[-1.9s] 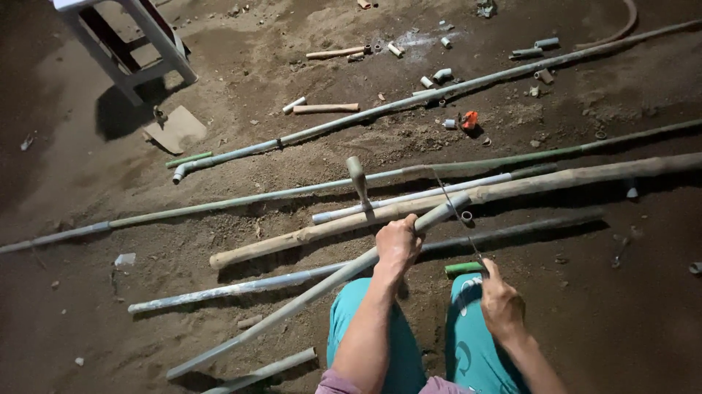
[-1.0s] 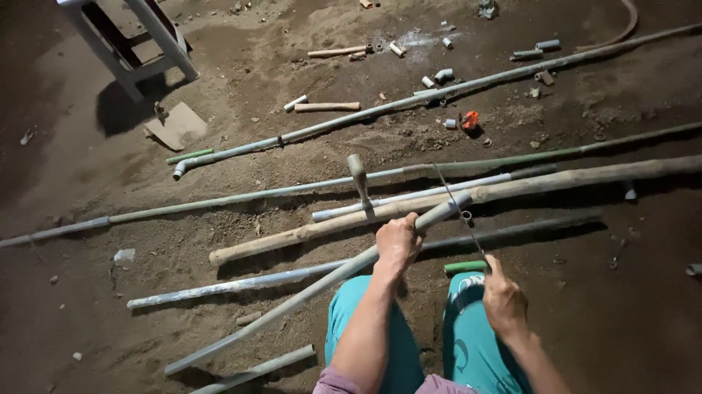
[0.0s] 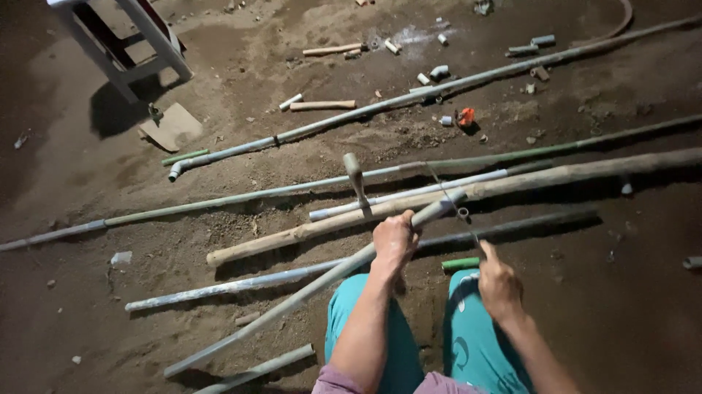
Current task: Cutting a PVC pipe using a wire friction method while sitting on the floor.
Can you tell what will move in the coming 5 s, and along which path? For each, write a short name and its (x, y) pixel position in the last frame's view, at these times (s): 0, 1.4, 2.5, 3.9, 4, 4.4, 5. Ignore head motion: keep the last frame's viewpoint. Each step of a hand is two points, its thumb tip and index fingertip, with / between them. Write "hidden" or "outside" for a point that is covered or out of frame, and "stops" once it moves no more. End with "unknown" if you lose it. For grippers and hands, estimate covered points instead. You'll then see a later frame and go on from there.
thin metal saw blade: (454, 206) (458, 193) (429, 187) (440, 198) (447, 208) stops
right hand: (485, 265)/(482, 246) (476, 231)/(474, 225) (466, 239)/(460, 225) (471, 256)/(465, 236) (478, 270)/(471, 247) (473, 265)/(467, 241) (481, 268)/(478, 247)

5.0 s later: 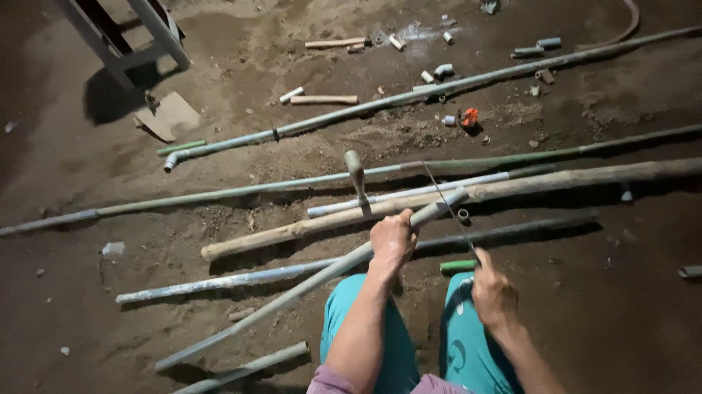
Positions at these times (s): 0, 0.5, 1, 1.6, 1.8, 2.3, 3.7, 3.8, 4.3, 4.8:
thin metal saw blade: (451, 209) (449, 203) (447, 204) (440, 193) (454, 217) (452, 218) (453, 219) (448, 209) stops
right hand: (483, 268)/(481, 247) (479, 261)/(476, 256) (481, 261)/(477, 240) (475, 253)/(467, 232) (486, 280)/(481, 258) (486, 275)/(483, 254) (481, 283)/(476, 260) (478, 267)/(472, 246) (480, 267)/(474, 243) (482, 253)/(476, 240)

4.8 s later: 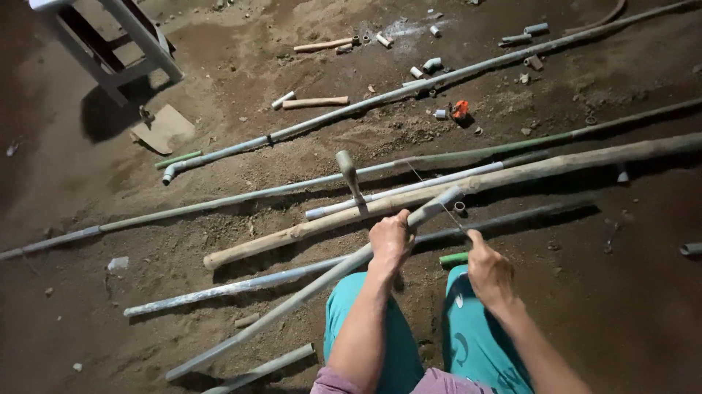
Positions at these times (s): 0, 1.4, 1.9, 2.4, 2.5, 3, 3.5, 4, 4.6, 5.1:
thin metal saw blade: (439, 200) (438, 204) (432, 194) (432, 196) (438, 203) (441, 208) (444, 209) (448, 214) (446, 213) (444, 210)
right hand: (477, 246)/(471, 233) (475, 260)/(466, 242) (473, 258)/(463, 238) (475, 257)/(465, 236) (474, 261)/(465, 240) (475, 269)/(465, 251) (480, 270)/(472, 251) stops

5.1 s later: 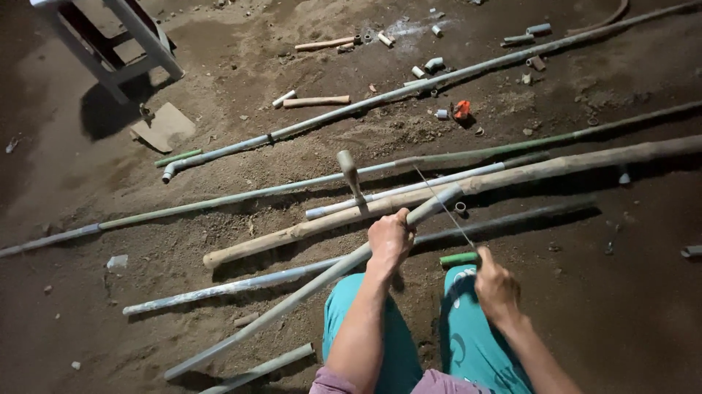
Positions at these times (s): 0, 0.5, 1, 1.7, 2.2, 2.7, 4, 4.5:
thin metal saw blade: (445, 208) (444, 206) (442, 203) (450, 215) (452, 221) (452, 223) (441, 213) (447, 222)

